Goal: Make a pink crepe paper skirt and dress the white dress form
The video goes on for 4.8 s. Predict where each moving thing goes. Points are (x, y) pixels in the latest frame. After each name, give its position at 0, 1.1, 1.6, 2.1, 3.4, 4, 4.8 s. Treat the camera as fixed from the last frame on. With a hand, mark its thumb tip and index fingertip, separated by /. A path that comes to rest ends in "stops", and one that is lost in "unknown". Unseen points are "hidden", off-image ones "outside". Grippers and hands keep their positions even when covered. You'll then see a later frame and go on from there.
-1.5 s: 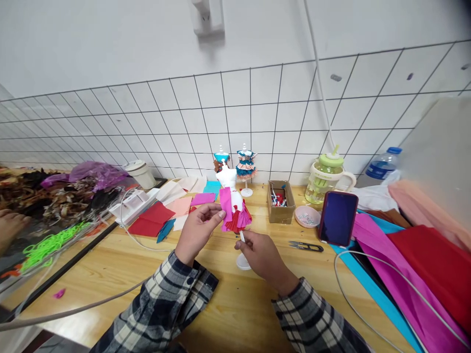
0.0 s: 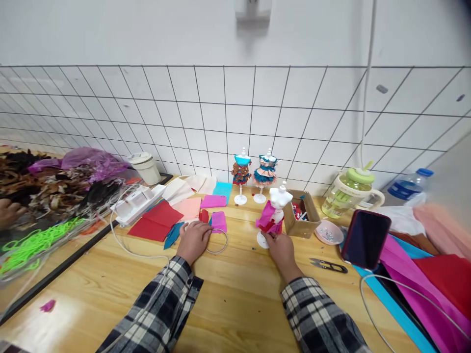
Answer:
pink crepe paper sheet: (213, 201) (245, 246) (286, 236) (283, 221) (275, 239) (283, 216) (267, 241)
left hand: (210, 230)/(214, 229) (245, 237)/(239, 245) (255, 238)/(252, 232) (257, 250)/(257, 251) (274, 250)/(275, 251) (253, 233)/(254, 234) (266, 256)/(248, 213)
right hand: (265, 232)/(266, 238) (286, 254)/(280, 238) (298, 238)/(294, 231) (293, 224)/(291, 223) (283, 239)/(281, 230) (288, 216)/(289, 211) (272, 239)/(272, 234)

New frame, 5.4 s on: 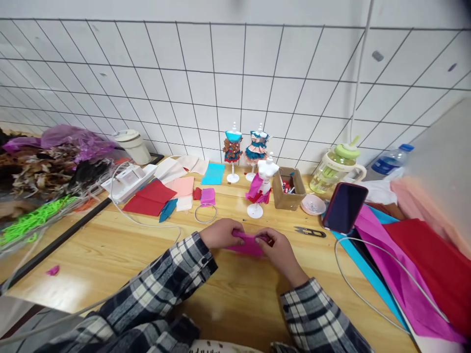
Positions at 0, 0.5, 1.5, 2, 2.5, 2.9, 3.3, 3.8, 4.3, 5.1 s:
pink crepe paper sheet: (248, 244) (247, 242) (249, 245) (247, 246) (248, 247) (249, 251) (241, 246) (253, 245) (257, 241) (264, 186)
left hand: (242, 242)/(241, 241) (240, 234)/(242, 232) (242, 243)/(242, 241) (242, 240)/(238, 238) (235, 241)/(237, 241) (232, 249)/(238, 249) (233, 247)/(239, 240) (255, 236)/(257, 238) (264, 245)/(263, 247) (256, 221)/(252, 219)
right hand: (257, 241)/(254, 240) (260, 242)/(256, 238) (258, 241)/(258, 239) (255, 243)/(256, 240) (257, 250)/(256, 244) (268, 257)/(256, 254) (246, 249)/(247, 248) (257, 240)/(257, 228) (266, 237)/(264, 237) (270, 185)/(280, 183)

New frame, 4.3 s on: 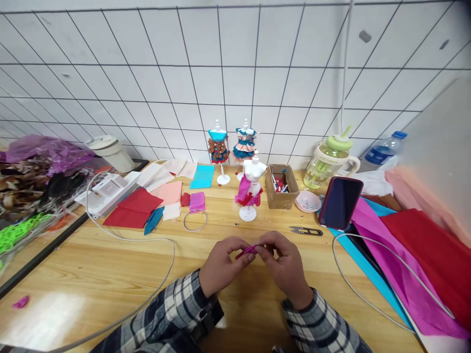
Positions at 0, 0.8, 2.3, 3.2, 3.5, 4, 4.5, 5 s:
pink crepe paper sheet: (248, 251) (253, 189) (244, 235) (237, 237) (236, 236) (236, 237) (240, 240) (243, 244)
black thread snips: (306, 230) (306, 230) (306, 230) (257, 242) (251, 243) (247, 241) (246, 248) (248, 249)
left hand: (256, 255)/(255, 256) (248, 227)/(244, 225) (243, 237)/(243, 238) (240, 238)/(237, 242) (238, 237)/(237, 241) (238, 237)/(237, 242) (242, 240)/(240, 243) (244, 246)/(244, 248)
right hand: (258, 246)/(256, 246) (259, 188)/(269, 185) (258, 232)/(263, 233) (256, 246)/(251, 237) (254, 244)/(247, 243) (253, 244)/(244, 246) (250, 249)/(248, 254) (250, 248)/(248, 253)

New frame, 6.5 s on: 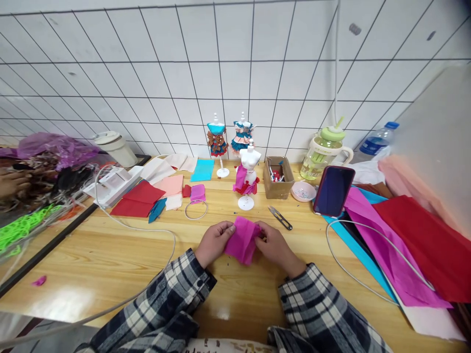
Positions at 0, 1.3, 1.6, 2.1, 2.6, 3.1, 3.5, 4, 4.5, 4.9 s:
pink crepe paper sheet: (244, 240) (247, 234) (242, 244) (246, 233) (246, 232) (245, 229) stops
left hand: (239, 227)/(238, 234) (245, 251)/(250, 239) (229, 238)/(241, 234) (233, 248)/(235, 247) (232, 249)/(232, 244) (230, 239)/(230, 239) (230, 237)/(227, 235) (246, 272)/(252, 245) (247, 275)/(248, 242) (246, 275)/(247, 241)
right hand: (256, 239)/(248, 232) (260, 235)/(260, 228) (254, 245)/(250, 244) (245, 256)/(245, 248) (250, 250)/(248, 248) (254, 246)/(254, 247) (252, 239)/(256, 241) (252, 237)/(257, 240) (261, 245)/(263, 241) (260, 242)/(264, 239)

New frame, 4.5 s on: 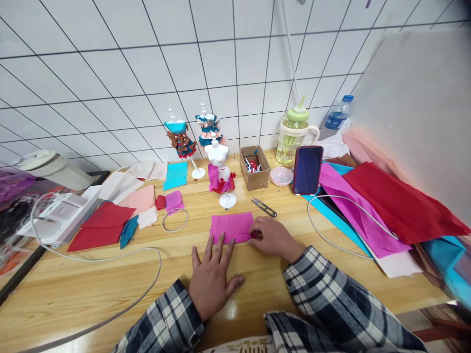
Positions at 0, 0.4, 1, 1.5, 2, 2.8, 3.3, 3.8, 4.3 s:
right hand: (250, 242)/(251, 236) (247, 239)/(251, 234) (248, 243)/(244, 230) (246, 240)/(250, 236) (248, 235)/(254, 235) (250, 240)/(255, 241) (250, 244)/(250, 240) (249, 240)/(253, 239) (247, 267)/(239, 242)

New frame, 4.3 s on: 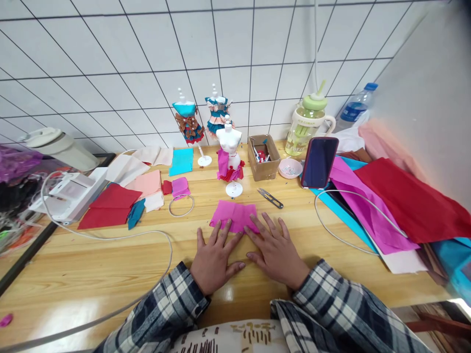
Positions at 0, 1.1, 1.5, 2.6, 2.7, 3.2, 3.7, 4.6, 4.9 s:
thin tape ring: (182, 205) (182, 205) (180, 205) (219, 209) (221, 209) (222, 212) (220, 214) (219, 219) (220, 222)
left hand: (244, 262)/(244, 232) (221, 254)/(219, 226) (179, 218)/(182, 208) (225, 224)/(231, 221) (226, 224)/(231, 220) (228, 225)/(229, 223) (228, 227)/(231, 219) (224, 227)/(224, 229) (220, 222)/(222, 227)
right hand: (251, 254)/(245, 229) (249, 260)/(241, 234) (241, 248)/(233, 225) (228, 218)/(229, 207) (228, 219)/(229, 209) (234, 220)/(235, 211) (233, 224)/(232, 213) (231, 228)/(229, 225) (231, 228)/(228, 229)

